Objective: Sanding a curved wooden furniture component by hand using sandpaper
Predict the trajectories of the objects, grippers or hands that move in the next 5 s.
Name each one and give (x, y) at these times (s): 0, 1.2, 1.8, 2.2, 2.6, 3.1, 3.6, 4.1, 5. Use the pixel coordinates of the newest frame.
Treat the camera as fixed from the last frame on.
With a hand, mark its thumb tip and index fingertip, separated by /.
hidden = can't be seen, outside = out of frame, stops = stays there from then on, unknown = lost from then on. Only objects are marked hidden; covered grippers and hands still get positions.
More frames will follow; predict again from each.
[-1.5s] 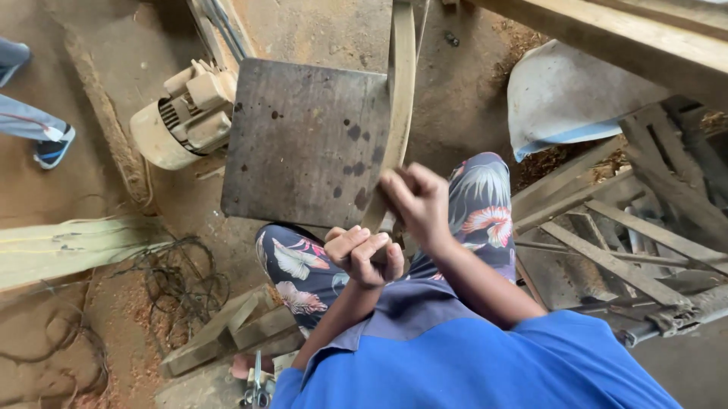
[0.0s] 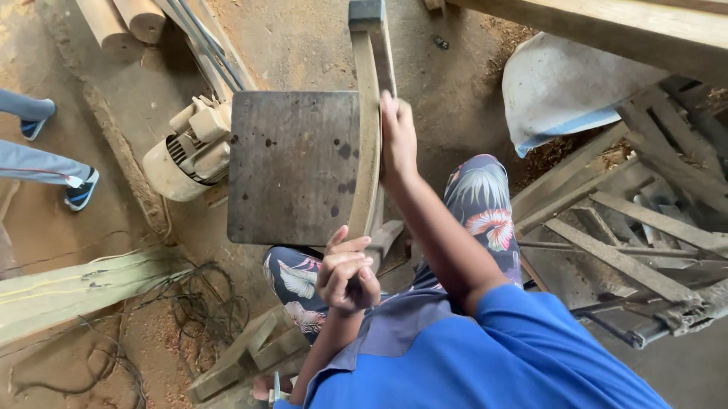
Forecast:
wooden chair with curved backrest: (332, 165) (325, 157) (336, 165) (327, 173) (271, 175) (273, 177) (268, 181) (266, 189) (285, 180)
piece of reddish-brown sandpaper: (381, 123) (383, 173) (377, 149) (357, 131) (294, 201) (305, 130) (302, 65) (327, 60) (324, 163)
left hand: (368, 268)/(372, 258) (367, 269)/(373, 258) (381, 252)/(361, 244) (365, 261)/(332, 254) (268, 253)/(211, 251) (283, 250)/(230, 250) (279, 253)/(222, 255) (310, 271)/(257, 272) (298, 298)/(250, 294)
right hand: (389, 104)/(389, 114) (381, 191)/(379, 150) (374, 174)/(376, 130) (358, 154)/(358, 104) (302, 223)/(297, 175) (313, 135)/(308, 97) (311, 84)/(301, 45) (337, 87)/(328, 50) (330, 193)/(322, 151)

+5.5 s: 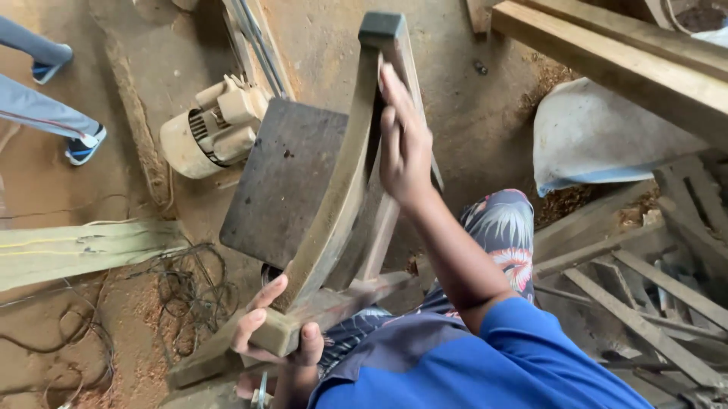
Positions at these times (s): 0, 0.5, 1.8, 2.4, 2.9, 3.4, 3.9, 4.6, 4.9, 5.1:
wooden chair with curved backrest: (330, 187) (330, 191) (326, 182) (325, 180) (322, 191) (318, 181) (326, 183) (320, 182) (319, 183) (314, 186)
piece of reddish-brown sandpaper: (379, 91) (380, 102) (367, 127) (363, 144) (372, 107) (359, 119) (350, 181) (359, 101) (345, 106) (343, 157)
left hand: (311, 324)/(260, 309) (315, 330)/(250, 358) (304, 316)/(255, 304) (305, 318)/(254, 303) (302, 321)/(254, 306) (296, 316)/(249, 303) (304, 318)/(256, 303) (302, 310)/(254, 297) (298, 311)/(249, 297) (306, 309)/(254, 300)
right hand: (384, 125)/(380, 84) (386, 134)/(383, 97) (369, 145)/(369, 105) (364, 160)/(370, 123) (372, 124)/(373, 97) (361, 131)/(362, 98) (349, 198)/(350, 160) (358, 141)/(357, 100) (370, 132)/(345, 108) (354, 194)/(342, 158)

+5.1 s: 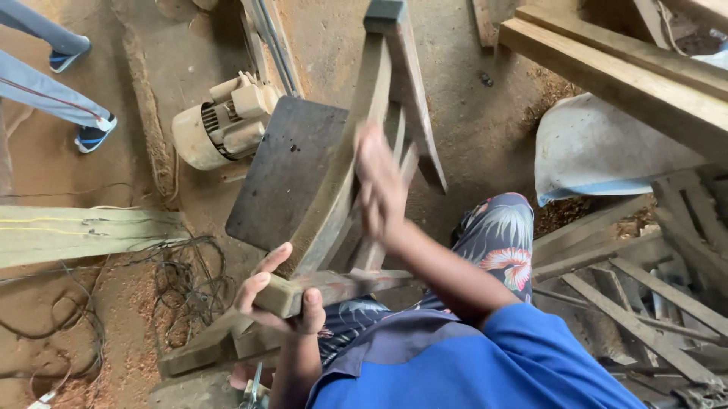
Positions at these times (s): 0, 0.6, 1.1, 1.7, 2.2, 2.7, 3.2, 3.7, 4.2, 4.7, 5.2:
wooden chair with curved backrest: (330, 170) (325, 175) (332, 172) (326, 175) (325, 178) (311, 187) (314, 185) (314, 179) (320, 185) (332, 176) (335, 178)
piece of reddish-brown sandpaper: (359, 145) (342, 194) (369, 134) (354, 171) (332, 221) (332, 156) (352, 142) (337, 194) (376, 170) (347, 222) (402, 139)
left hand: (315, 289)/(266, 275) (321, 287)/(271, 273) (322, 289)/(269, 276) (314, 283)/(260, 271) (313, 272)/(265, 255) (293, 247)/(260, 236) (280, 217)/(283, 218) (282, 231)/(285, 234) (312, 253)/(312, 252) (317, 266)/(316, 261) (314, 260)/(313, 257)
right hand: (367, 182)/(358, 146) (355, 226)/(348, 179) (366, 166)/(365, 138) (355, 185)/(349, 153) (338, 237)/(326, 212) (342, 188)/(329, 163) (350, 184)/(340, 149) (334, 218)/(330, 209) (367, 158)/(386, 169) (344, 203)/(373, 209) (389, 138)/(408, 165)

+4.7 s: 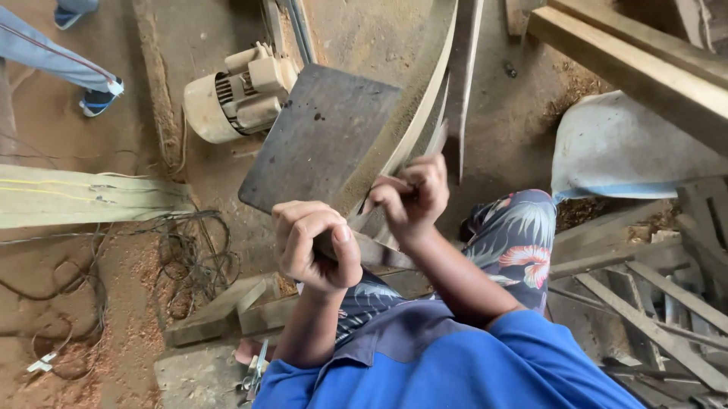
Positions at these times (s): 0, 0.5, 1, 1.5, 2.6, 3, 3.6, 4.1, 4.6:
piece of reddish-brown sandpaper: (375, 193) (439, 111) (374, 172) (377, 200) (376, 182) (385, 182) (445, 106) (416, 149) (395, 187)
left hand: (352, 229)/(347, 226) (348, 223)/(344, 223) (335, 205)/(331, 207) (347, 224)/(342, 223) (334, 203)/(330, 207) (335, 203)/(332, 207) (351, 228)/(350, 233) (349, 230)/(344, 228) (345, 220)/(340, 218)
right hand: (375, 173)/(403, 182) (426, 108)/(442, 139) (376, 149)/(402, 169) (351, 199)/(384, 198) (384, 149)/(394, 178) (390, 152)/(385, 188) (450, 94)/(434, 127) (417, 131)/(415, 168) (392, 165)/(387, 201)

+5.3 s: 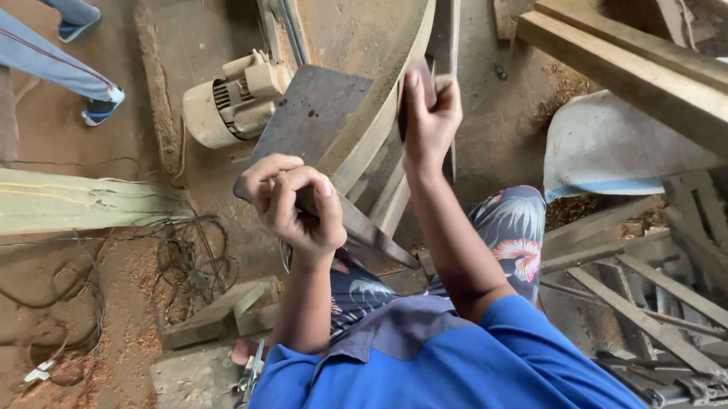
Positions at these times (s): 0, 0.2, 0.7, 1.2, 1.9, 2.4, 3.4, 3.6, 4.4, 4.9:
wooden chair with curved backrest: (358, 131) (356, 123) (355, 121) (351, 124) (348, 121) (342, 135) (341, 133) (345, 139) (339, 137) (338, 136)
piece of reddish-brown sandpaper: (419, 85) (385, 152) (368, 168) (391, 112) (354, 163) (360, 191) (349, 195) (362, 215) (364, 197) (329, 188)
left hand: (331, 185)/(326, 189) (339, 193)/(327, 193) (333, 195)/(324, 195) (322, 185)/(315, 186) (311, 188)/(307, 191) (320, 201)/(310, 202) (311, 211)/(265, 203) (319, 214)/(262, 204) (295, 216)/(272, 199) (302, 201)/(265, 195)
right hand: (411, 79)/(418, 102) (376, 142)/(399, 159) (358, 159)/(388, 170) (369, 121)/(401, 144) (339, 160)/(377, 164) (335, 196)/(375, 204) (329, 206)/(370, 218) (338, 210)/(377, 225) (341, 204)/(350, 194) (330, 205)/(323, 186)

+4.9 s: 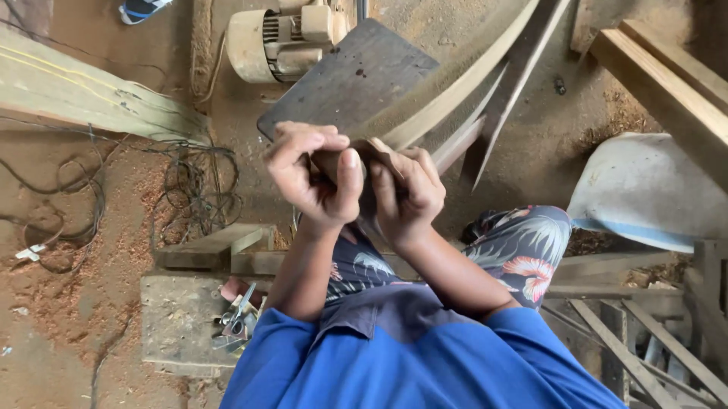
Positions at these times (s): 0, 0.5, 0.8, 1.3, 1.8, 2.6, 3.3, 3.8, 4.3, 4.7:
wooden chair with curved backrest: (409, 100) (404, 98) (406, 93) (397, 87) (400, 90) (408, 86) (404, 86) (404, 84) (405, 85) (411, 86)
piece of reddish-brown sandpaper: (377, 155) (376, 158) (376, 165) (368, 158) (361, 152) (389, 131) (424, 105) (420, 112) (388, 142) (435, 111)
left hand: (353, 158)/(317, 142) (335, 138)/(305, 129) (338, 146)/(307, 137) (325, 140)/(297, 144) (326, 139)/(296, 149) (333, 148)/(303, 163) (340, 142)/(313, 160) (345, 145)/(317, 163) (343, 140)/(333, 127) (342, 144)/(335, 132)
right hand: (373, 172)/(372, 151) (363, 157)/(365, 152) (359, 157)/(377, 176) (350, 154)/(385, 183) (352, 150)/(385, 179) (363, 130)/(397, 154) (385, 110)/(411, 143) (390, 115)/(409, 143) (373, 134)/(396, 157) (405, 108)/(409, 130)

